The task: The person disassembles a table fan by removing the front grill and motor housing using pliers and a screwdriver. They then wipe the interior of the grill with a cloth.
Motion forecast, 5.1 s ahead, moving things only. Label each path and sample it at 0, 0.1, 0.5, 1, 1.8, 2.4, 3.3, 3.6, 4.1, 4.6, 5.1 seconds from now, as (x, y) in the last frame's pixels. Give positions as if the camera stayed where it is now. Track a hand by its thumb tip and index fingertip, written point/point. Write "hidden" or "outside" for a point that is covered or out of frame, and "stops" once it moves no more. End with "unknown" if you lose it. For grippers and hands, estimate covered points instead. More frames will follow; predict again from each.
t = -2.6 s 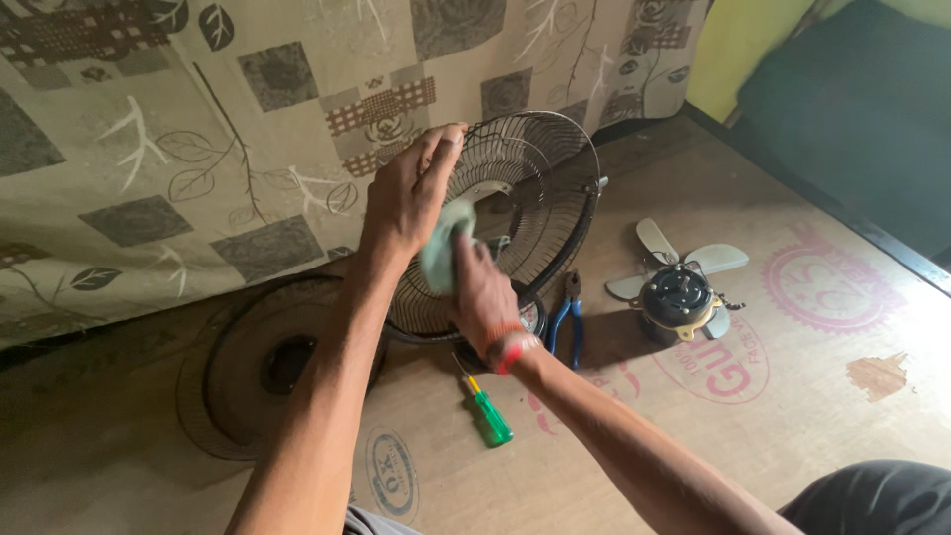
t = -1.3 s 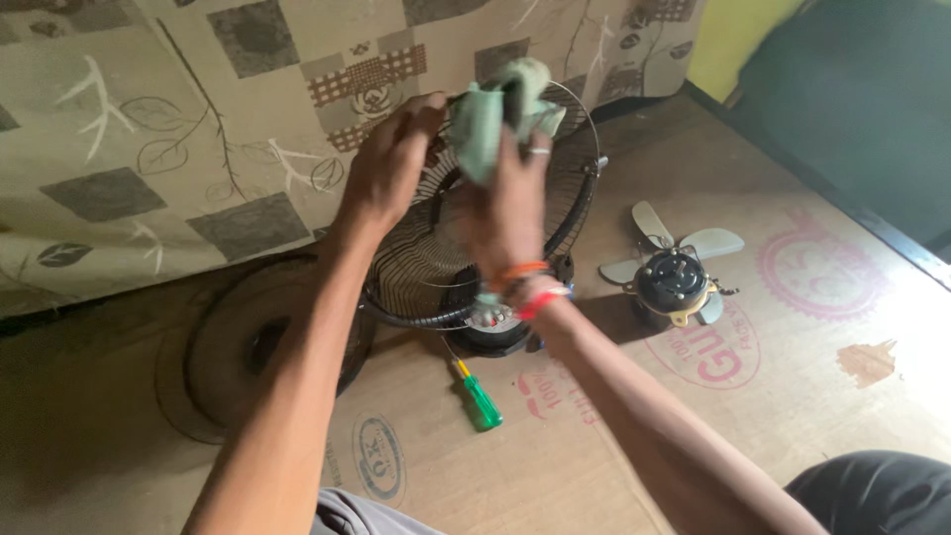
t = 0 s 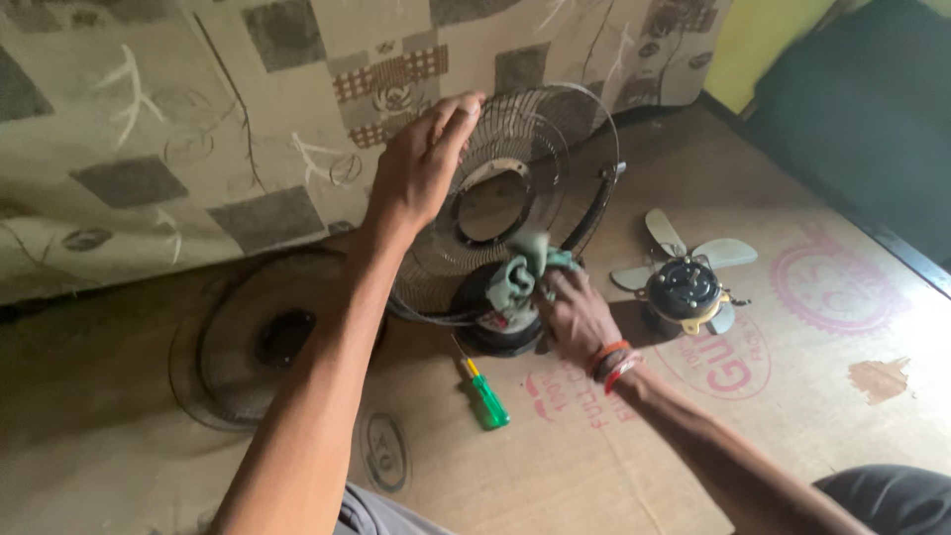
pale green cloth: (526, 276) (515, 255) (469, 224) (567, 200) (468, 224) (518, 136) (444, 274) (443, 267) (530, 261) (543, 224) (446, 240)
right hand: (542, 322)/(529, 294) (517, 305)/(529, 261) (489, 266)/(477, 226) (592, 204)/(598, 196) (468, 254)/(471, 221) (532, 192)/(528, 155) (436, 306)/(436, 266) (420, 304)/(427, 268) (556, 299)/(537, 254) (575, 258)/(570, 242) (451, 222)/(443, 206)

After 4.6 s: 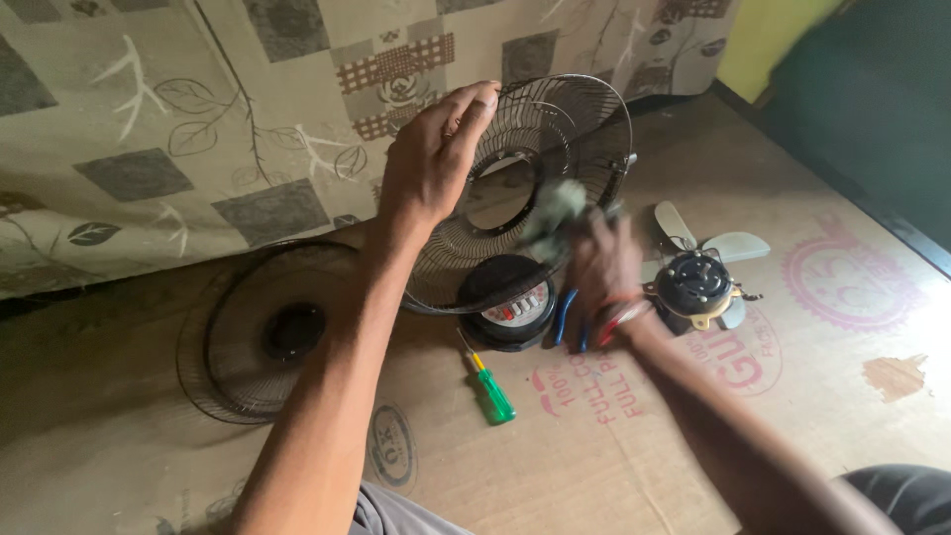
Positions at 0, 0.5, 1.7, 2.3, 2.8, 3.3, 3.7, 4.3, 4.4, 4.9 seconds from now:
pale green cloth: (554, 217) (456, 232) (523, 267) (561, 120) (479, 302) (607, 35) (590, 114) (536, 161) (532, 160) (507, 173)
table fan body with rear wire grill: (505, 196) (523, 189) (512, 195) (498, 195) (499, 191) (512, 188) (517, 193) (503, 218) (506, 231) (497, 234)
left hand: (486, 98)/(487, 89) (481, 99)/(492, 87) (491, 102)/(496, 88) (487, 98)/(492, 83) (486, 94)/(491, 80) (505, 139)/(503, 96) (455, 150)/(473, 141) (464, 124)/(451, 158) (462, 123)/(460, 125) (441, 181)/(462, 173)
right hand: (587, 251)/(582, 235) (462, 214)/(454, 197) (505, 310)/(522, 254) (557, 125)/(569, 108) (501, 315)/(483, 278) (624, 72)/(640, 22) (625, 157)/(637, 129) (562, 191)/(554, 126) (528, 198)/(545, 128) (522, 164)/(523, 150)

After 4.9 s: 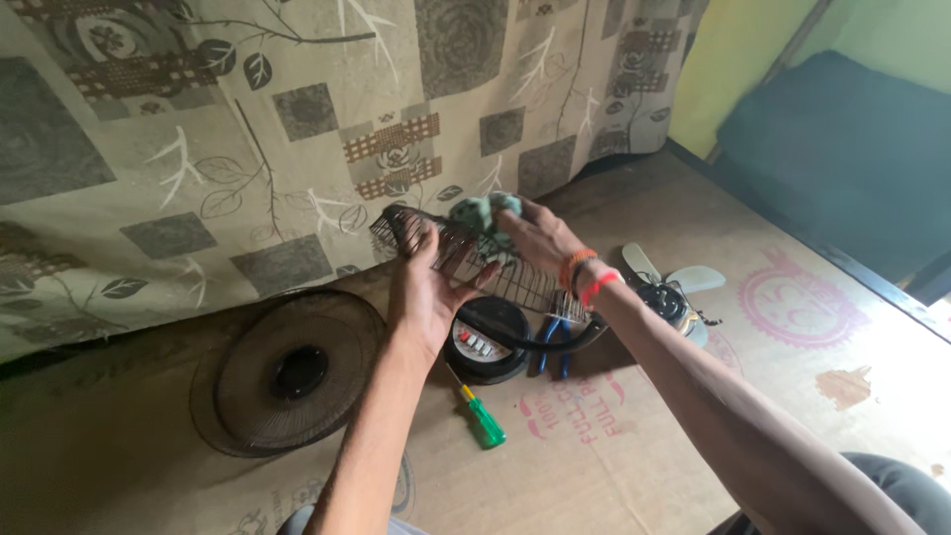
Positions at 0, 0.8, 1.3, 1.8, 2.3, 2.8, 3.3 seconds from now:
pale green cloth: (484, 220) (479, 252) (501, 254) (508, 245) (634, 271) (561, 216) (580, 319)
table fan body with rear wire grill: (478, 270) (466, 288) (477, 286) (490, 282) (490, 277) (493, 274) (481, 277)
left hand: (430, 228)/(447, 220) (405, 295)/(321, 248) (482, 243)/(448, 224) (493, 268)/(461, 224) (481, 263)/(462, 219) (542, 246)/(511, 268) (493, 253)/(458, 264)
right hand: (496, 212)/(498, 201) (483, 296)/(478, 259) (534, 303)/(500, 265) (499, 288)/(489, 251) (640, 270)/(647, 262) (559, 227)/(562, 210) (583, 285)/(576, 286)

